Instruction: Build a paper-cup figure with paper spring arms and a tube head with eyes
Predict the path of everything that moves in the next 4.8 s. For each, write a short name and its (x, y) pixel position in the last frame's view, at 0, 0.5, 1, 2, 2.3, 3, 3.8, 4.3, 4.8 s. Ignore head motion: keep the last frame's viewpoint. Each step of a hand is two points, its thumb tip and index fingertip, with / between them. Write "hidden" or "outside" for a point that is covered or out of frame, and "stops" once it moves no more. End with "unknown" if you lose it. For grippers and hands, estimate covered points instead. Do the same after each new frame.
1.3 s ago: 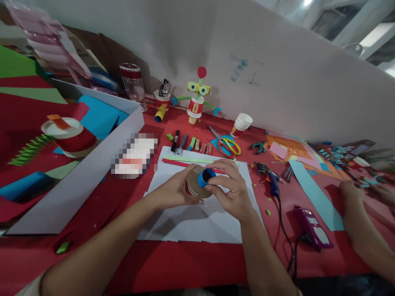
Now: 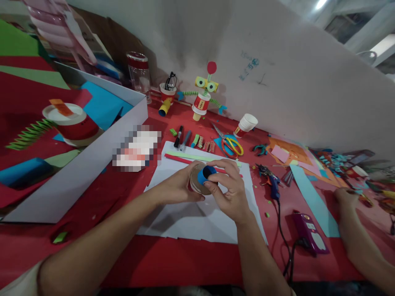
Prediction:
blue hot glue gun: (270, 179) (270, 179) (269, 179) (255, 201) (247, 200) (248, 196) (243, 176) (264, 191) (261, 194)
left hand: (207, 198)/(210, 173) (207, 204)/(210, 170) (200, 197)/(204, 164) (201, 198)/(208, 168) (202, 197)/(209, 168) (202, 198)/(209, 168) (201, 198)/(208, 162) (203, 199)/(204, 156) (204, 201)/(204, 154)
right hand: (207, 179)/(206, 185) (245, 173)/(239, 166) (267, 189)/(269, 186) (255, 219)/(255, 211) (245, 218)/(245, 206) (245, 210)/(247, 200) (243, 188)/(244, 180) (261, 202)/(261, 195) (266, 201)/(256, 200)

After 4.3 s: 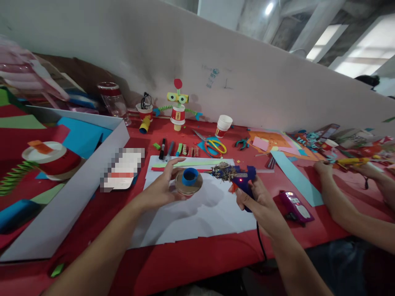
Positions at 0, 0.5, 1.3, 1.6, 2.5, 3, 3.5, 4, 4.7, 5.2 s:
blue hot glue gun: (239, 177) (237, 181) (230, 190) (231, 193) (221, 195) (252, 168) (246, 169) (240, 173) stops
left hand: (191, 198)/(186, 160) (192, 199)/(185, 158) (194, 196)/(185, 159) (200, 199)/(191, 170) (203, 196)/(192, 174) (201, 194)/(191, 172) (191, 194)/(191, 170) (192, 195)/(192, 171) (191, 195)/(191, 172) (191, 195)/(193, 174)
right hand: (236, 186)/(239, 182) (241, 185)/(236, 187) (232, 201)/(230, 202) (234, 204)/(232, 209) (227, 206)/(223, 197) (252, 169)/(252, 177) (246, 170)/(246, 170) (198, 176)/(192, 177) (195, 175)/(191, 184) (175, 164)/(166, 154)

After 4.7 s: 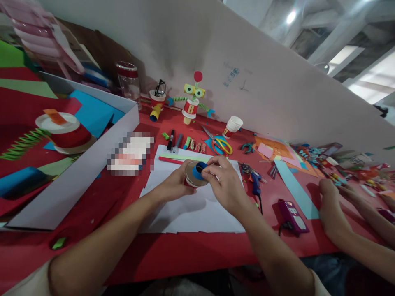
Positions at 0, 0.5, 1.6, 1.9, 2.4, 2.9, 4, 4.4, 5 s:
red and white paper cup with blue tube: (195, 174) (193, 176) (195, 181) (196, 174) (188, 181) (193, 173) (190, 181) (192, 163) (191, 168)
left hand: (197, 190)/(199, 168) (196, 190)/(200, 170) (201, 193)/(203, 172) (204, 191)/(201, 165) (201, 190)/(200, 168) (198, 190)/(197, 164) (194, 190)/(197, 173) (197, 179)/(192, 155) (195, 176)/(191, 154)
right hand: (205, 171)/(200, 180) (188, 157)/(179, 146) (168, 157)/(166, 147) (175, 141)/(168, 142) (161, 160)/(158, 152) (169, 137)/(164, 139) (156, 157)/(155, 148) (240, 132)/(225, 136) (224, 158)/(214, 160)

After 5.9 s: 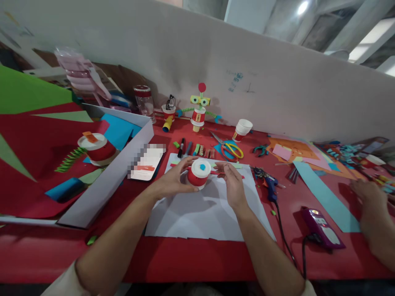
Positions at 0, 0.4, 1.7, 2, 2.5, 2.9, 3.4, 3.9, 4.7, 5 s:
red and white paper cup with blue tube: (199, 173) (206, 174) (205, 176) (206, 176) (206, 174) (205, 175) (206, 177) (221, 167) (215, 172) (215, 170)
left hand: (199, 188)/(199, 159) (208, 184)/(199, 161) (189, 160)/(193, 150) (203, 178)/(200, 156) (206, 191)/(209, 169) (207, 191)/(208, 171) (183, 156)/(187, 150) (196, 166)/(194, 159) (202, 176)/(205, 167) (203, 176)/(204, 158)
right hand: (225, 165)/(216, 164) (227, 164)/(217, 164) (230, 163)/(221, 162) (225, 166)/(219, 160) (195, 184)/(206, 156) (196, 184)/(206, 159) (228, 168)/(229, 150) (224, 163)/(226, 155) (218, 167)/(220, 159) (219, 165)/(222, 156)

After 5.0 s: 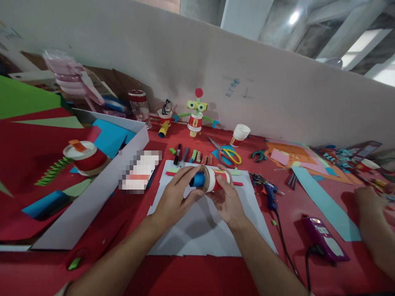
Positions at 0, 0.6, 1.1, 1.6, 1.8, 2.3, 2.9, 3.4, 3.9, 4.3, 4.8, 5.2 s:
left hand: (200, 187)/(201, 167) (179, 165)/(183, 162) (175, 163)/(180, 163) (169, 164)/(170, 162) (187, 165)/(186, 163) (213, 197)/(205, 165) (164, 161)/(169, 168) (170, 165)/(174, 167) (175, 173)/(182, 168) (180, 172)/(186, 173) (176, 171)/(181, 161) (173, 171)/(178, 164)
right hand: (218, 174)/(220, 164) (235, 177)/(227, 156) (243, 167)/(221, 166) (244, 165)/(226, 172) (240, 167)/(223, 172) (236, 169)/(220, 173) (247, 166)/(238, 176) (231, 173)/(226, 175) (223, 181)/(217, 178) (224, 184)/(216, 182) (225, 180)/(221, 177) (224, 184)/(218, 177)

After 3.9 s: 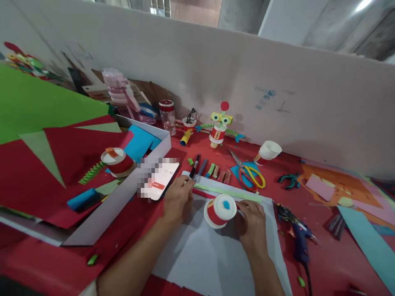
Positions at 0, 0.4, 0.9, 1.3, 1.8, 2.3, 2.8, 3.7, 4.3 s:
left hand: (189, 188)/(196, 184) (193, 188)/(199, 190) (190, 187)/(196, 178) (187, 186)/(193, 180) (195, 166)/(198, 165) (189, 178)/(193, 178) (189, 180)/(195, 172) (230, 241)/(229, 184) (229, 227)/(229, 202)
right hand: (238, 209)/(232, 203) (239, 212)/(230, 207) (241, 208)/(237, 201) (239, 212)/(234, 201) (239, 212)/(233, 201) (234, 213)/(230, 204) (235, 212)/(227, 204) (237, 208)/(232, 203) (229, 207)/(234, 215)

